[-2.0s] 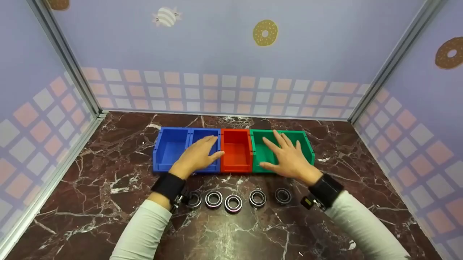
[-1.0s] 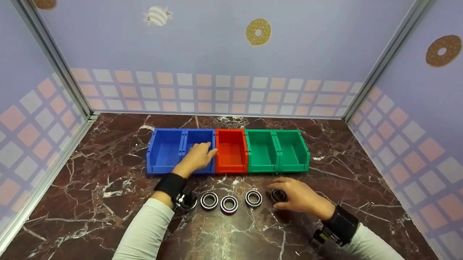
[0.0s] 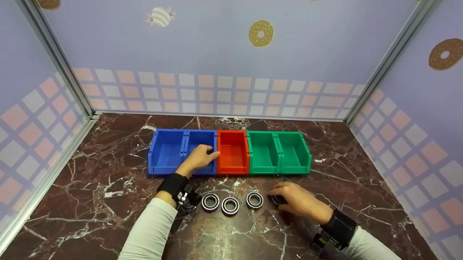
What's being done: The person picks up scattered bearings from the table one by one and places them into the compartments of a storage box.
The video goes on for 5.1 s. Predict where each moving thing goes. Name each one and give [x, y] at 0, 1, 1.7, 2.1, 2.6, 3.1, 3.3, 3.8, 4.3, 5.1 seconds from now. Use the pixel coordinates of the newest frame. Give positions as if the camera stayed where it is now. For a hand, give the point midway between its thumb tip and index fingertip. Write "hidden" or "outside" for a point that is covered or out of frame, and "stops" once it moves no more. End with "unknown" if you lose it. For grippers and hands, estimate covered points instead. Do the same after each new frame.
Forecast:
metal ball bearing: [279, 199] [277, 198] [279, 186] [279, 173] [282, 159] [285, 147] stops
right hand: [271, 198] [270, 195] [272, 184] [271, 172] [273, 158] [277, 147] [279, 143] stops

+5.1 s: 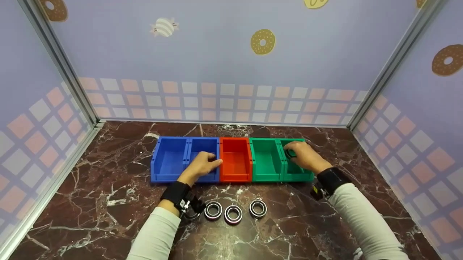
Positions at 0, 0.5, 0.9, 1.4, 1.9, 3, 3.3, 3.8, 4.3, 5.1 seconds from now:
metal ball bearing: [292, 153] [291, 156] [291, 157] [291, 158] [291, 160] stops
right hand: [284, 151] [285, 152] [284, 155] [286, 157] [286, 159] [285, 160] [285, 160] [285, 154] [285, 154] [260, 194]

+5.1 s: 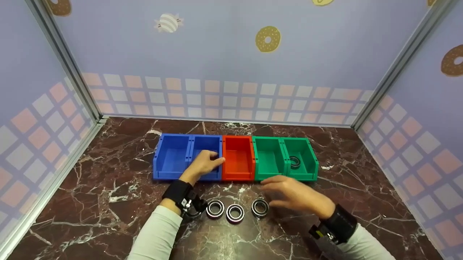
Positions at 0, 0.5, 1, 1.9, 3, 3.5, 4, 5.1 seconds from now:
metal ball bearing: [260, 208] [260, 208] [260, 208] [259, 211] [259, 210] [261, 210] [264, 204] [264, 186]
right hand: [263, 194] [257, 206] [255, 212] [254, 212] [253, 212] [255, 212] [256, 206] [256, 189]

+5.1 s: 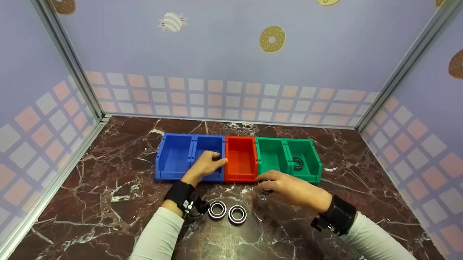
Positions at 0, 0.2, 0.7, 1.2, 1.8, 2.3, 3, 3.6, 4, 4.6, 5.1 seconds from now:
metal ball bearing: [266, 188] [267, 184] [269, 172] [269, 161] [270, 156] [272, 154] [273, 156] [272, 157] [271, 159] [269, 160] [268, 162]
right hand: [259, 190] [260, 186] [262, 173] [261, 163] [264, 158] [265, 156] [266, 157] [266, 158] [265, 159] stops

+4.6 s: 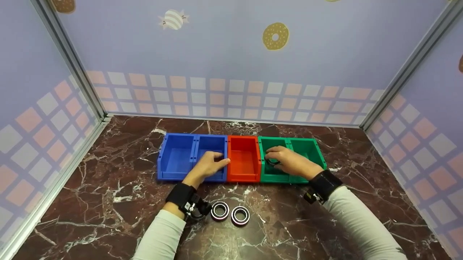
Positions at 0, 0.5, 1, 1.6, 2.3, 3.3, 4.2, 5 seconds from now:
right hand: [267, 161] [266, 161] [267, 164] [268, 165] [268, 166] [269, 166] [269, 162] [260, 175]

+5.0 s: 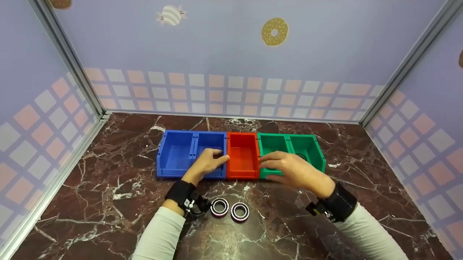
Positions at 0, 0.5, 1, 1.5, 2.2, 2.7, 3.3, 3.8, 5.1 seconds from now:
metal ball bearing: [239, 212] [239, 212] [239, 212] [240, 212] [240, 212] [240, 212] [241, 213] [241, 212] [241, 196]
right hand: [260, 171] [248, 196] [237, 213] [233, 217] [234, 218] unknown

